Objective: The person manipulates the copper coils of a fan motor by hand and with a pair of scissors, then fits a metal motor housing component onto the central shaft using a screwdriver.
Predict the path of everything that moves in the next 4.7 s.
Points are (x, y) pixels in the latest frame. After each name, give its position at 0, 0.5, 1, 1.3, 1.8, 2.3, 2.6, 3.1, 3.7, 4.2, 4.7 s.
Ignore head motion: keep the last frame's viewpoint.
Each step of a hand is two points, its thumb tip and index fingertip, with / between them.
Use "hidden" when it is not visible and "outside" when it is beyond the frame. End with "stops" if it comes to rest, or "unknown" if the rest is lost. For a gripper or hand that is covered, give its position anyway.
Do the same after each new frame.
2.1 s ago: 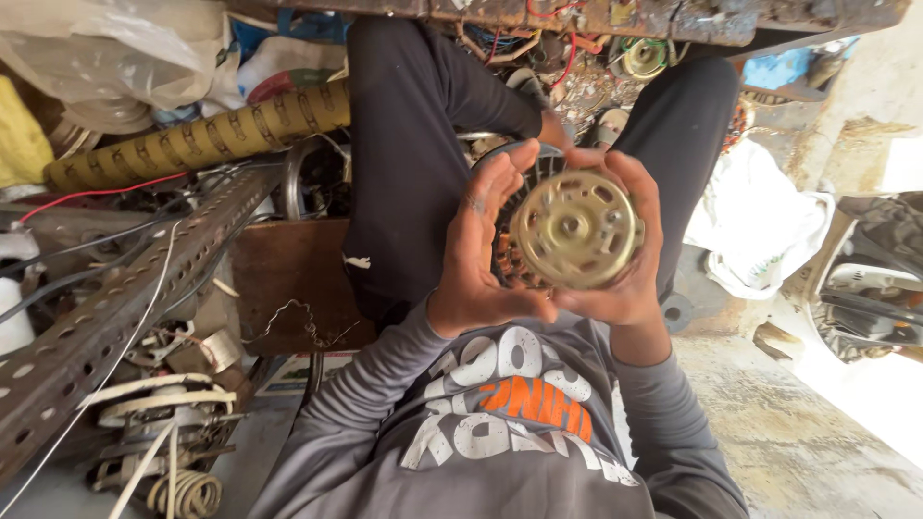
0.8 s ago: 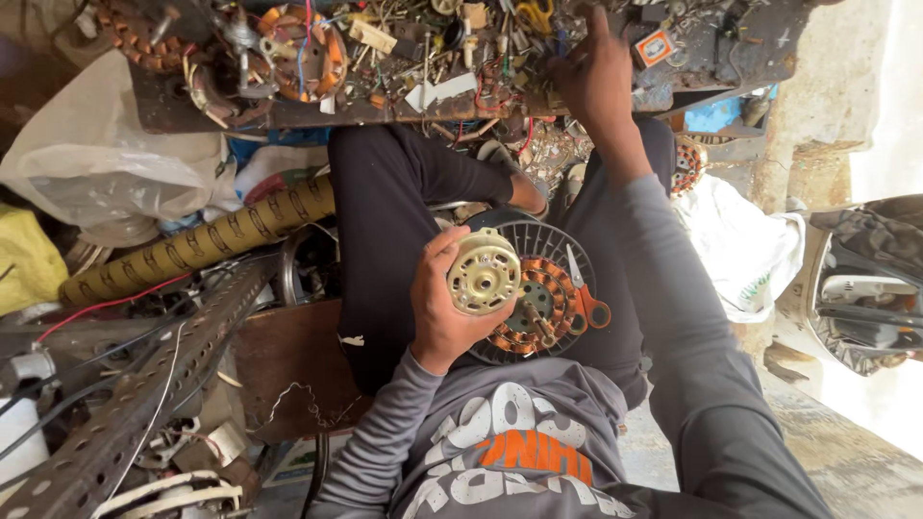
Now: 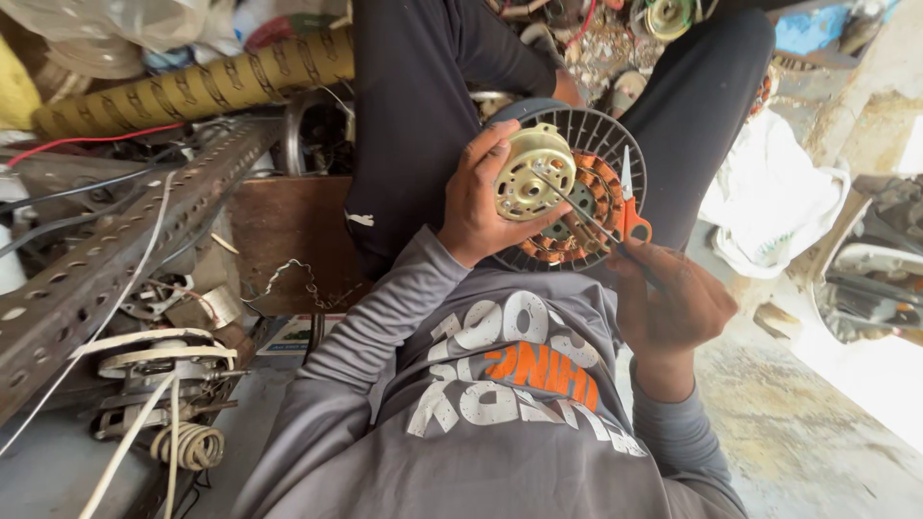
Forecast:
blue-handled screwdriver: (594, 225) (608, 229) (587, 220) (584, 216) (578, 208) (572, 198) (585, 190) (585, 190) (586, 190) (580, 205) (583, 192)
left hand: (566, 206)/(511, 140) (567, 211)/(517, 147) (567, 210)/(511, 149) (560, 210)/(506, 148) (564, 227)/(513, 151) (579, 204)/(531, 134) stops
right hand: (625, 245)/(636, 236) (624, 251)/(643, 246) (627, 263)/(612, 241) (574, 248)/(577, 221) (526, 272)/(545, 219) (587, 207)/(611, 221) (622, 223)/(616, 197) (607, 249)/(559, 196) (620, 196)/(597, 146) (596, 222)/(584, 163) (602, 214)/(604, 154)

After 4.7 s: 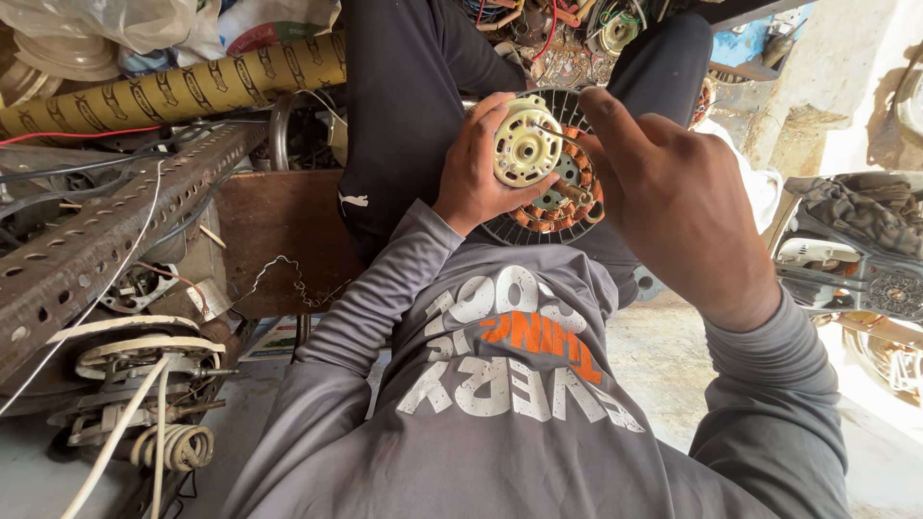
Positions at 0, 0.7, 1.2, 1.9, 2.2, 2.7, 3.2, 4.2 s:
blue-handled screwdriver: (570, 138) (578, 138) (579, 145) (619, 91) (543, 106) (527, 103) stops
right hand: (587, 158)/(586, 101) (581, 166)/(592, 103) (601, 153)/(584, 110) (604, 127)/(626, 127) (536, 133)/(556, 124) (528, 125)/(550, 124) (530, 125)/(542, 115) (528, 123)/(546, 116)

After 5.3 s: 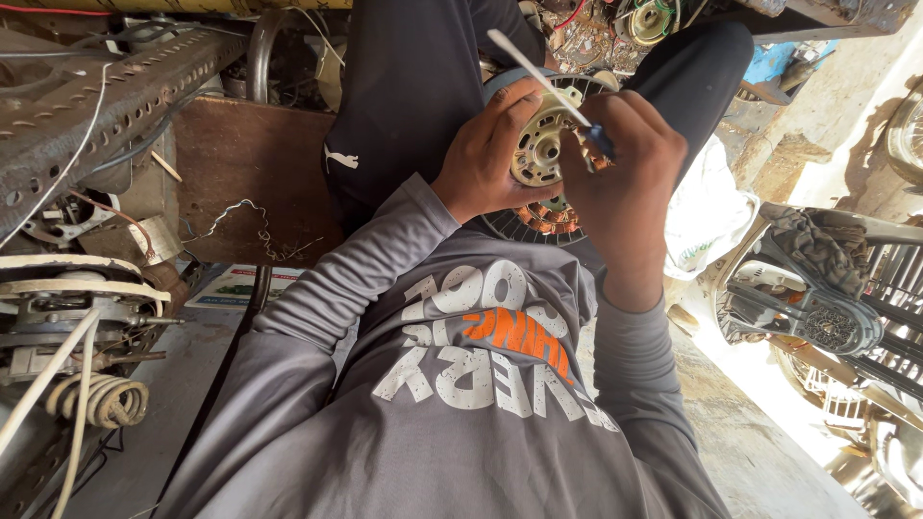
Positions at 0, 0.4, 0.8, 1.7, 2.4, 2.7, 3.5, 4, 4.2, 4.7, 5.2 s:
blue-handled screwdriver: (564, 101) (621, 114) (594, 116) (577, 116) (581, 106) (597, 106) (582, 110) (583, 111) (580, 112) (564, 118) (567, 119)
right hand: (568, 131)/(582, 120) (588, 149)/(607, 140) (583, 148)/(597, 138) (580, 147)/(596, 145) (581, 143)/(592, 137) (576, 149)/(592, 144) (567, 164)/(584, 152) (569, 165)/(586, 154) (570, 168)/(593, 155) (564, 171)/(593, 161) (566, 167)/(599, 165)

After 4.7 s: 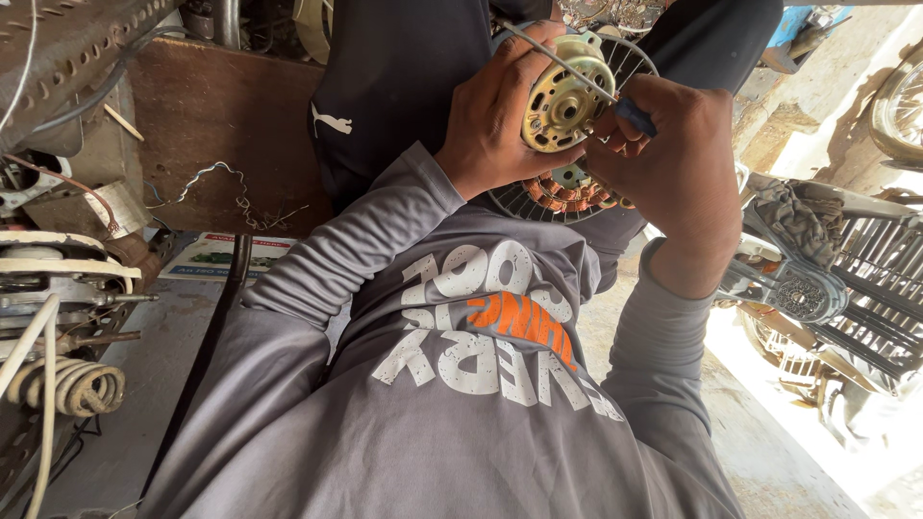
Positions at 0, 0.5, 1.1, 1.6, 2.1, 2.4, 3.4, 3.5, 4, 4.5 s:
round brass-colored motor housing: (565, 98) (569, 99) (570, 96) (568, 96) (559, 85) (549, 85) (548, 83) (547, 83) (547, 86) (555, 90)
blue-handled screwdriver: (591, 87) (594, 88) (592, 91) (697, 74) (623, 200) (617, 220) (660, 146) (663, 142) (685, 124) (706, 119)
left hand: (588, 140)/(552, 51) (586, 144)/(555, 52) (587, 141)/(556, 46) (595, 138)/(557, 46) (585, 128)/(546, 34) stops
right hand: (584, 146)/(618, 137) (587, 141)/(626, 142) (593, 135)/(614, 134) (643, 120)/(659, 122) (627, 167)/(640, 186) (629, 184)/(643, 220) (654, 149)/(664, 155) (654, 148)/(665, 154) (652, 151)/(679, 167) (650, 150)/(673, 155)

